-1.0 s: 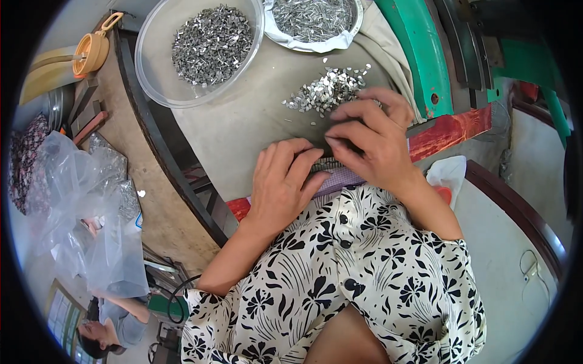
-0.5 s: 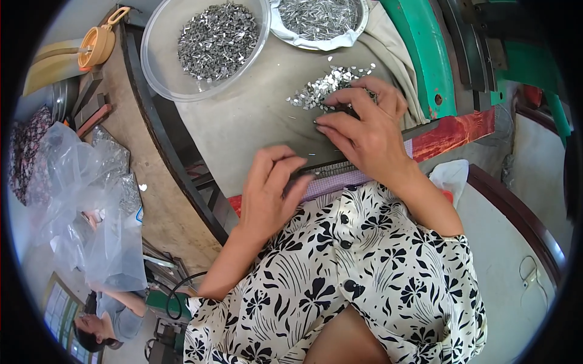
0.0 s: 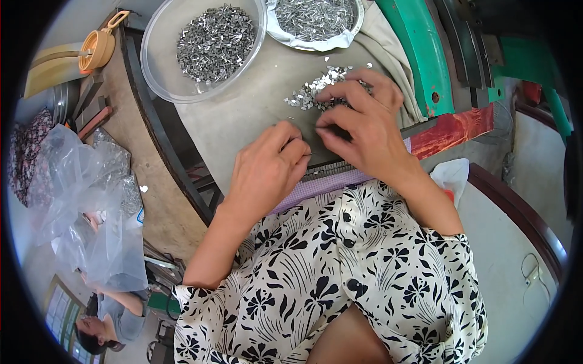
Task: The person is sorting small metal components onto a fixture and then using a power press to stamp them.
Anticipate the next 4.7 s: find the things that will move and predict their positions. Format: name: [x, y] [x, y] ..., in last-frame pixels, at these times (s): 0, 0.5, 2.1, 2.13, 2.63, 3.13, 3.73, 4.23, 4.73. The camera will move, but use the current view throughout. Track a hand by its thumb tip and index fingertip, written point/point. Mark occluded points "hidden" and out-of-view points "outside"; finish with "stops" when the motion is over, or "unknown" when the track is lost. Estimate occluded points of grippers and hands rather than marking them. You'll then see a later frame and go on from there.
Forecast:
thin metal pin: [310, 154] [310, 154] hidden hidden [325, 34] hidden hidden hidden hidden
left hand: [301, 159]/[300, 152] [299, 160]/[298, 152] [302, 117]/[300, 109] [303, 119]/[300, 111] [304, 138]/[300, 132] [307, 176]/[308, 168] [324, 181]/[320, 170] [327, 180]/[323, 165] [324, 177]/[321, 165]
right hand: [329, 131]/[329, 122] [346, 145]/[344, 136] [346, 157]/[348, 150] [347, 157]/[349, 150] [341, 42]/[343, 37] [329, 115]/[329, 108] [348, 166]/[353, 160] [349, 126]/[347, 119] [328, 119]/[329, 110]

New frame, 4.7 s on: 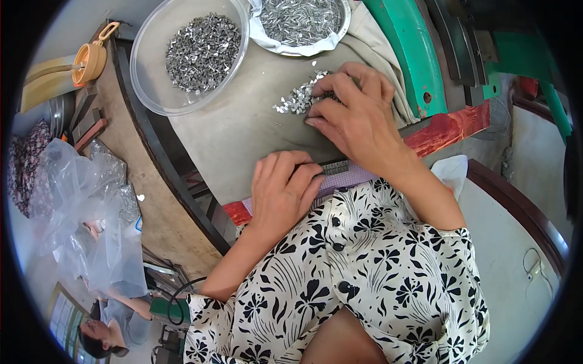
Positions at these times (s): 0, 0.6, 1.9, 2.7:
left hand: [317, 181]/[314, 170] [319, 179]/[318, 171] [284, 143]/[281, 132] [291, 143]/[287, 134]
right hand: [319, 123]/[319, 115] [325, 128]/[325, 119] [315, 120]/[310, 114] [308, 116]/[310, 112]

